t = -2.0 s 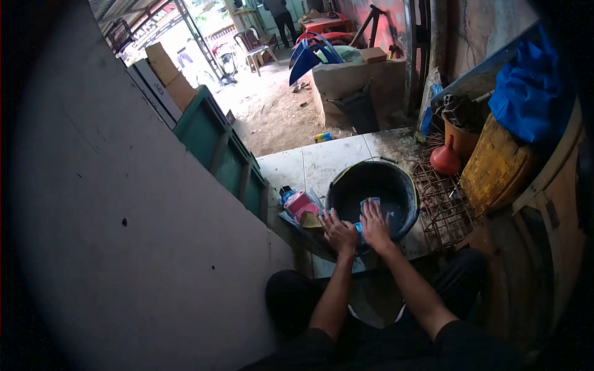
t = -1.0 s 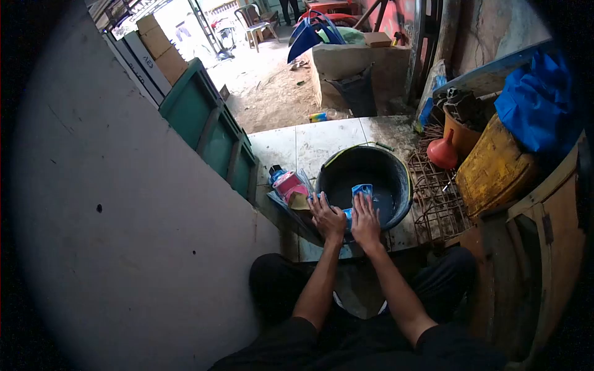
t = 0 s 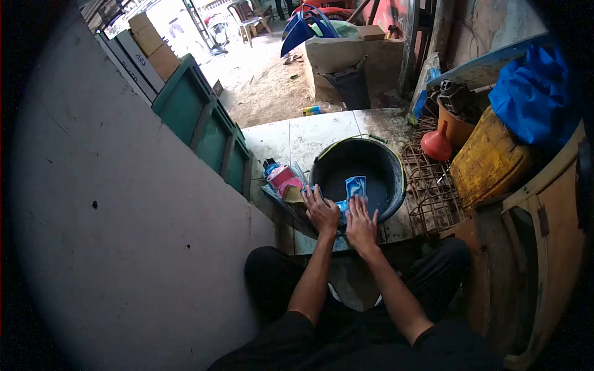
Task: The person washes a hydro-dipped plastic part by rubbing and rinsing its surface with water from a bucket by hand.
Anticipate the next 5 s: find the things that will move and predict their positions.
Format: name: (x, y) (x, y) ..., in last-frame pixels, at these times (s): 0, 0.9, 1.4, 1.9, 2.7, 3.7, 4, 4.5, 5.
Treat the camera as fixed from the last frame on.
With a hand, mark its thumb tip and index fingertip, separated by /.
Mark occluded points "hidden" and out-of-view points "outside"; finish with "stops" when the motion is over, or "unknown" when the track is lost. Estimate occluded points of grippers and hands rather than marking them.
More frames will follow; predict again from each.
right hand: (348, 211)/(353, 196) (348, 194)/(352, 180) (345, 199)/(352, 185) (345, 202)/(348, 185) (348, 192)/(353, 176) (346, 209)/(349, 191) (344, 189)/(350, 173) stops

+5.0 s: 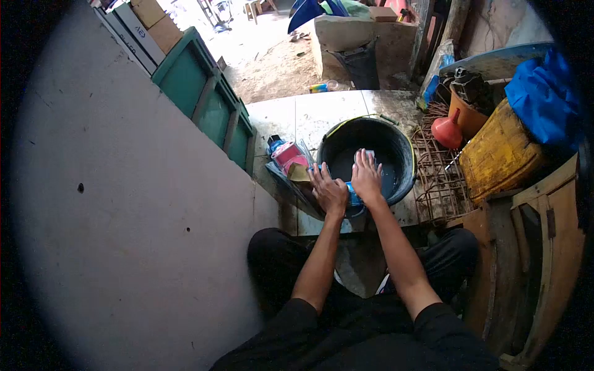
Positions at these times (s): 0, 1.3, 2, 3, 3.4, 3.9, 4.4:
right hand: (354, 166)/(359, 151) (354, 178)/(360, 162) (356, 173)/(364, 157) (355, 176)/(363, 161) (361, 164)/(368, 150) (357, 168)/(364, 155) unknown

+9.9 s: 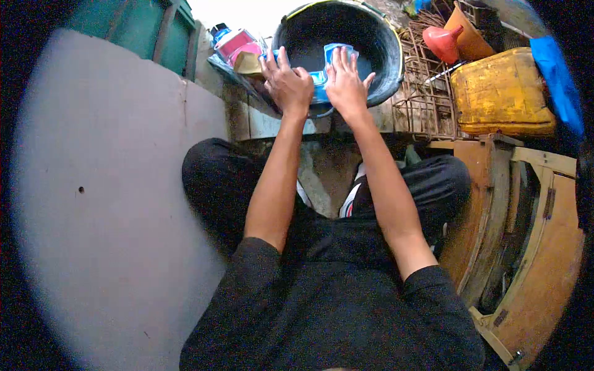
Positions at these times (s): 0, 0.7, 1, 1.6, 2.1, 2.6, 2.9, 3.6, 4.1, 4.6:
right hand: (328, 66)/(339, 48) (330, 78)/(339, 60) (328, 87)/(338, 67) (336, 72)/(343, 56) (330, 68)/(339, 50) (331, 71)/(337, 54) (328, 84)/(336, 63) (323, 95)/(334, 75) (322, 100)/(332, 77) (329, 109)/(335, 84)

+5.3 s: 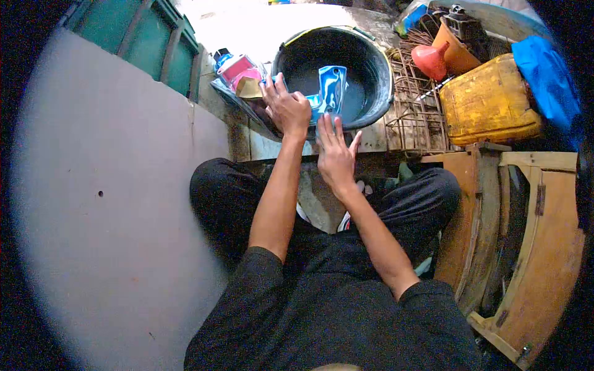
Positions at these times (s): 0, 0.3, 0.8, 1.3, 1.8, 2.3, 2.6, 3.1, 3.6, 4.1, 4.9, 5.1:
right hand: (322, 141)/(321, 119) (320, 96)/(325, 78) (321, 106)/(327, 86) (314, 141)/(327, 119) (320, 113)/(327, 91) unknown

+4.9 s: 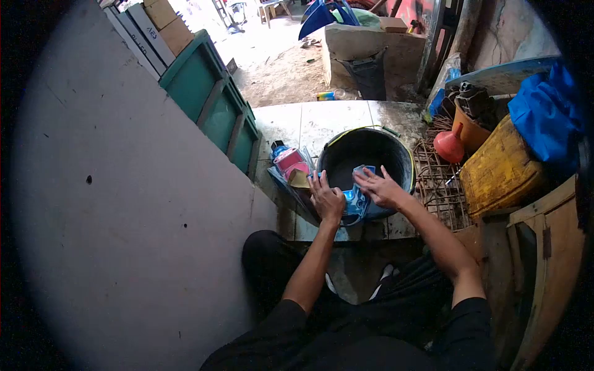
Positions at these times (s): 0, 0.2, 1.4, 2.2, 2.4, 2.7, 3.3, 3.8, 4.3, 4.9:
left hand: (333, 189)/(322, 172) (332, 189)/(322, 172) (330, 184)/(312, 165) stops
right hand: (363, 192)/(354, 178) (360, 203)/(351, 190) (354, 198)/(346, 182) (355, 200)/(347, 187) (363, 190)/(361, 173) (361, 196)/(357, 179) (362, 198)/(353, 181) (368, 190)/(366, 173) (369, 190)/(365, 173) (366, 193)/(360, 178)

